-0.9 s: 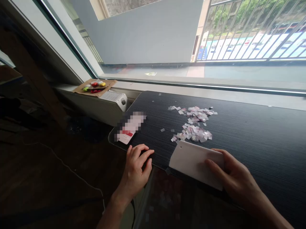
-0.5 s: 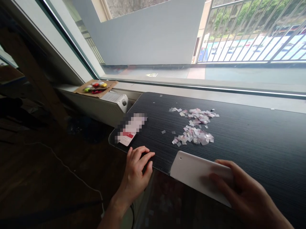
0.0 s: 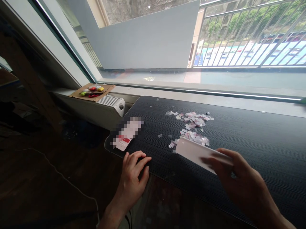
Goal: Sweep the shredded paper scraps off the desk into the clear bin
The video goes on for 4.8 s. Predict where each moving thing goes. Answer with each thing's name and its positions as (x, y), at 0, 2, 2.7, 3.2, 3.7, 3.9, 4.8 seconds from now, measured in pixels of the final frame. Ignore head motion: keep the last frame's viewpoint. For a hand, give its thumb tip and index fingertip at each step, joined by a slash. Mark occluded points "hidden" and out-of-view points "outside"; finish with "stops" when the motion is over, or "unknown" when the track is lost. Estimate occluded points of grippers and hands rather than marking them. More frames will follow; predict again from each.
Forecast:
white plastic scraper: (202, 156) (205, 169) (240, 174) (266, 178) (261, 196) (277, 207) (204, 162)
left hand: (144, 165)/(151, 159) (144, 166)/(152, 159) (145, 165)/(151, 159) (145, 165)/(151, 159) (146, 165)/(151, 159) (149, 169)/(154, 164) (150, 175)/(159, 167)
right hand: (211, 158)/(211, 154) (217, 169)/(214, 162) unknown

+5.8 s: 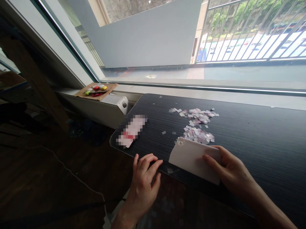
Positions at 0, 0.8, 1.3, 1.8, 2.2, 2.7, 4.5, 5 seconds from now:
white plastic scraper: (195, 160) (198, 167) (217, 158) (210, 145) (219, 159) (238, 163) (236, 167) (227, 160)
left hand: (154, 171)/(163, 162) (153, 171)/(163, 162) (154, 171)/(162, 162) (154, 170)/(162, 162) (153, 171)/(162, 162) (152, 170)/(161, 160) (139, 169)/(141, 155) (161, 143)/(164, 141)
right hand: (203, 153)/(201, 153) (205, 160)/(202, 159) (225, 163)/(224, 156) (220, 151)/(219, 145) (231, 163)/(232, 157) (257, 159)/(257, 149) unknown

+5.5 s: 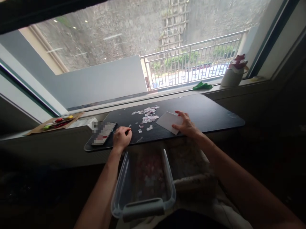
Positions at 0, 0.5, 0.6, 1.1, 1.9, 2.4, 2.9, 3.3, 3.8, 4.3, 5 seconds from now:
clear plastic bin: (144, 179) (144, 179) (144, 179) (144, 179) (147, 173) (145, 175) (146, 174) (143, 174) (140, 176) (140, 171) (142, 172)
bag-lined waste bin: (190, 167) (190, 167) (190, 167) (190, 167) (190, 167) (190, 167) (190, 167) (186, 165) (183, 164) (181, 160) (181, 160)
left hand: (130, 131)/(131, 131) (130, 132)/(132, 131) (131, 132)/(133, 131) (131, 133)/(134, 131) (165, 174)/(169, 159) (163, 178)/(168, 163) (164, 178)/(169, 163) (162, 178)/(169, 161) (163, 188)/(162, 177) (166, 175)/(164, 174) (166, 182)/(167, 174)

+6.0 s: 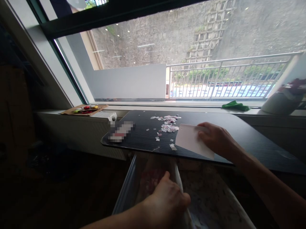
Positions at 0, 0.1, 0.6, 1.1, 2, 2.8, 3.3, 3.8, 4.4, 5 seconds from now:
white plastic scraper: (194, 140) (195, 141) (192, 141) (194, 142) (199, 149) (185, 142) (193, 137) (196, 139) stops
clear plastic bin: (151, 190) (151, 190) (152, 191) (151, 192) (160, 193) stops
left hand: (178, 212)/(177, 205) (177, 214)/(178, 206) (173, 217)/(177, 206) (175, 211)/(178, 207) (188, 204)/(187, 205) (184, 207)/(183, 206) (183, 208)/(182, 208) (186, 205)/(183, 207) (183, 207)/(182, 208) (183, 208)/(182, 208)
right hand: (201, 132)/(195, 129) (201, 132)/(196, 130) (198, 134)/(193, 132) (202, 135)/(196, 132) (204, 141)/(200, 138) (191, 134)/(186, 131) (184, 136)/(185, 135) (163, 142)/(162, 139) (171, 137)/(170, 135) (170, 138)/(170, 136)

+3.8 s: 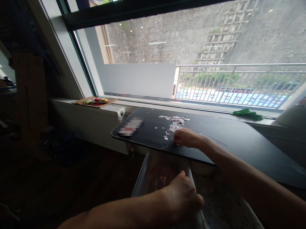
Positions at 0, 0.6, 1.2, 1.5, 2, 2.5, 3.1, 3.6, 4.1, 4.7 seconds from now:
white plastic scraper: (207, 140) (207, 140) (207, 140) (207, 141) (207, 141) (210, 141) (220, 144) (231, 154) (202, 140) (199, 141)
clear plastic bin: (166, 189) (166, 188) (166, 188) (166, 188) (166, 187) (163, 186) (161, 187) (160, 186) (161, 182) (163, 183)
left hand: (191, 205)/(188, 206) (188, 207)/(188, 207) (188, 208)/(188, 207) (188, 207)/(188, 206) (190, 206)/(188, 205) (186, 206)/(186, 204) (188, 206)/(187, 203) (186, 205)/(186, 203) (188, 203)/(183, 201) (189, 203)/(184, 202)
right hand: (171, 141)/(170, 138) (179, 138)/(179, 135) (179, 138)/(178, 136) (175, 136)/(174, 134) (208, 143)/(209, 139) (205, 131)/(203, 130) (216, 138)/(214, 138) (220, 144)/(217, 143) (198, 132)/(197, 131) (196, 133)/(196, 133)

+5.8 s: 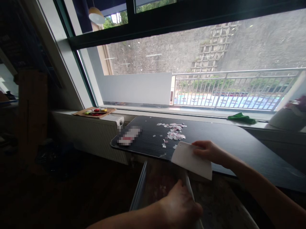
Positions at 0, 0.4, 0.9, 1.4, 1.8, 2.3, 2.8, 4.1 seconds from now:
white plastic scraper: (192, 160) (192, 159) (195, 144) (189, 153) (184, 151) (189, 147) (183, 141) (180, 154)
clear plastic bin: (164, 196) (165, 195) (164, 194) (158, 195) (144, 195) (163, 196) (167, 196) (166, 197)
left hand: (189, 219)/(187, 215) (188, 218)/(186, 215) (191, 217)/(187, 214) (182, 217)/(183, 212) (164, 214)/(167, 201) (182, 215)/(181, 209) (189, 212)/(186, 208) (189, 213)/(187, 214)
right hand: (192, 150)/(189, 149) (194, 148)/(189, 145) (192, 138)/(190, 136) (187, 142)/(187, 142) (181, 142)/(181, 142) (189, 139)/(187, 138) (179, 136)/(179, 133) (176, 144)/(176, 143)

